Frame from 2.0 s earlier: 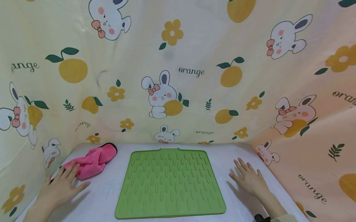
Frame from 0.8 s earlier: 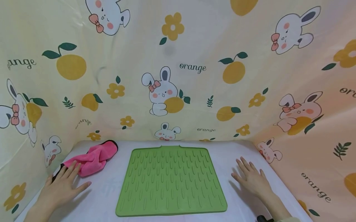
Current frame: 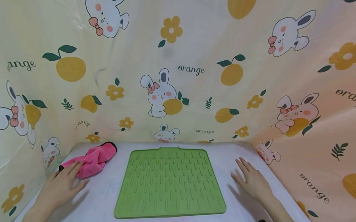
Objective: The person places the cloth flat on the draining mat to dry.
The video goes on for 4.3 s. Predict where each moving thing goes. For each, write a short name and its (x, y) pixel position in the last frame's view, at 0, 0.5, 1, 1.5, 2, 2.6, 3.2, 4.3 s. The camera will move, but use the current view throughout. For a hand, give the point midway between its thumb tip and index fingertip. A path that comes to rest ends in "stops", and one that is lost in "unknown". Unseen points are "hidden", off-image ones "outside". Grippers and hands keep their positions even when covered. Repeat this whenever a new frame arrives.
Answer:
pink cloth with black trim: (92, 159) (92, 159) (97, 157) (95, 157) (96, 158) (96, 161) (104, 157) (168, 169)
left hand: (90, 172) (101, 161) (106, 162) (108, 163) (110, 162) (110, 161) (116, 152) (177, 175)
right hand: (237, 167) (224, 178) (216, 196) stops

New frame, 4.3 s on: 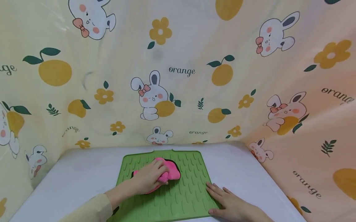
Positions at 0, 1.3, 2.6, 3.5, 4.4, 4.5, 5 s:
pink cloth with black trim: (161, 173) (161, 183) (160, 184) (160, 183) (162, 176) stops
left hand: (171, 178) (158, 168) (145, 175) (143, 176) (140, 168) (140, 169) (140, 175)
right hand: (210, 198) (192, 164) (182, 169) (184, 170) (195, 161) (196, 160) (197, 163)

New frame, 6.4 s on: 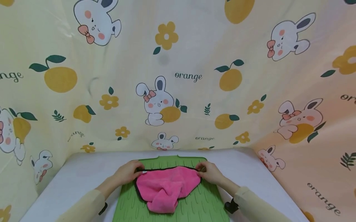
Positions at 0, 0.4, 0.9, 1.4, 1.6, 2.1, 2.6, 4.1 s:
pink cloth with black trim: (166, 187) (166, 187) (166, 182) (167, 182) (167, 182) (166, 180) stops
left hand: (147, 171) (146, 170) (145, 163) (145, 162) (145, 162) (145, 161) (145, 161) (153, 189)
right hand: (200, 171) (200, 171) (201, 161) (200, 158) (199, 158) (198, 158) (199, 157) (174, 198)

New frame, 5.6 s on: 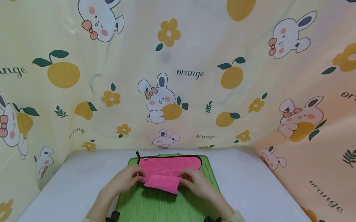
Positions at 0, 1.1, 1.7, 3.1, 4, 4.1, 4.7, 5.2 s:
pink cloth with black trim: (167, 173) (167, 177) (165, 181) (167, 178) stops
left hand: (147, 178) (144, 181) (149, 185) (150, 188) (160, 192) (161, 192) (156, 187) (146, 183)
right hand: (182, 179) (187, 179) (178, 186) (164, 201) (178, 182) (177, 182) (175, 184) (169, 192)

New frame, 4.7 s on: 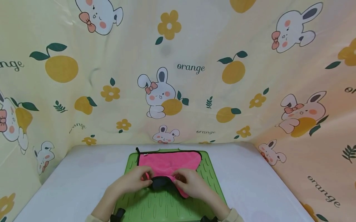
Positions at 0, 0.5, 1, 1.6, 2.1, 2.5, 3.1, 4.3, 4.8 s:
pink cloth with black trim: (168, 170) (168, 171) (165, 174) (164, 176) (164, 178) (163, 179) (165, 178) (163, 173) (164, 173)
left hand: (156, 182) (147, 179) (140, 190) (135, 200) (133, 209) (133, 209) (134, 208) (132, 201) (132, 202)
right hand: (175, 180) (169, 187) (182, 178) (193, 183) (190, 185) (189, 183) (192, 175) (182, 166) (179, 175)

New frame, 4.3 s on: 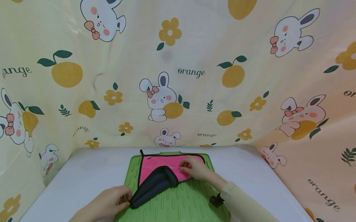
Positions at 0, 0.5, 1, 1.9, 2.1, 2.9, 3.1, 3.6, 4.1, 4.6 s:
pink cloth with black trim: (165, 175) (165, 175) (165, 175) (167, 176) (169, 176) (171, 181) (172, 183) (173, 187) stops
left hand: (134, 203) (134, 204) (134, 205) (136, 206) (136, 206) (139, 211) (139, 212) (139, 220) outside outside
right hand: (183, 169) (180, 178) (178, 182) (194, 181) (199, 184) (210, 196) (211, 202) (212, 218) (213, 220) (212, 214)

